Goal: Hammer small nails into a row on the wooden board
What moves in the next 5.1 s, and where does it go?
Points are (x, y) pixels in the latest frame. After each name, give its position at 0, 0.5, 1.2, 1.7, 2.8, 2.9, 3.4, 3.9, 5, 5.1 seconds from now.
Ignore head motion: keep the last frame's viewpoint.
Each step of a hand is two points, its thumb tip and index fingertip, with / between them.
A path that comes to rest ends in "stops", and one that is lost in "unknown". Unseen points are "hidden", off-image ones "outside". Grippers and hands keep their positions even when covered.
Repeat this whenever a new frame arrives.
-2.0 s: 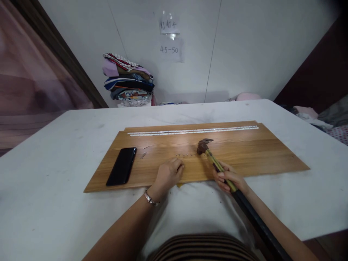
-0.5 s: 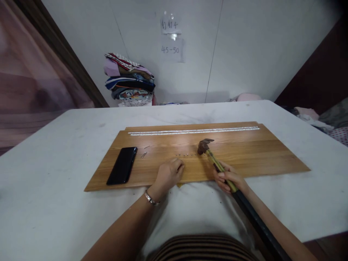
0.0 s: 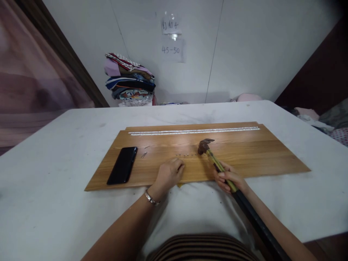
left hand: (183, 166)/(182, 169) (182, 166)/(182, 168) (182, 166)/(183, 168) (182, 166)/(182, 169) (184, 168)/(180, 172) (184, 167)/(179, 173) stops

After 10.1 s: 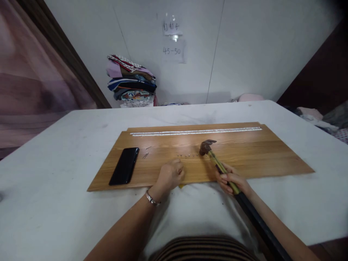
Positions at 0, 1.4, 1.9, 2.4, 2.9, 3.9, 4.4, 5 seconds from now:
left hand: (180, 170)/(178, 175) (188, 169)/(180, 177) (187, 169)/(182, 174) (185, 170)/(184, 172) stops
right hand: (220, 176)/(217, 169) (221, 175)/(217, 168) (220, 176)/(218, 171) (220, 176)/(221, 176) (220, 176)/(216, 171) stops

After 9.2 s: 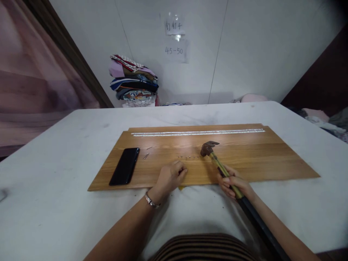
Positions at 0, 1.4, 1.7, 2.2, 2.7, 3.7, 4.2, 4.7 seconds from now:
left hand: (185, 170)/(184, 173) (185, 170)/(184, 173) (185, 171)/(184, 173) (185, 170)/(183, 173) (185, 170)/(183, 173) (179, 159)/(177, 163) (177, 160)/(177, 155) (178, 161)/(179, 156)

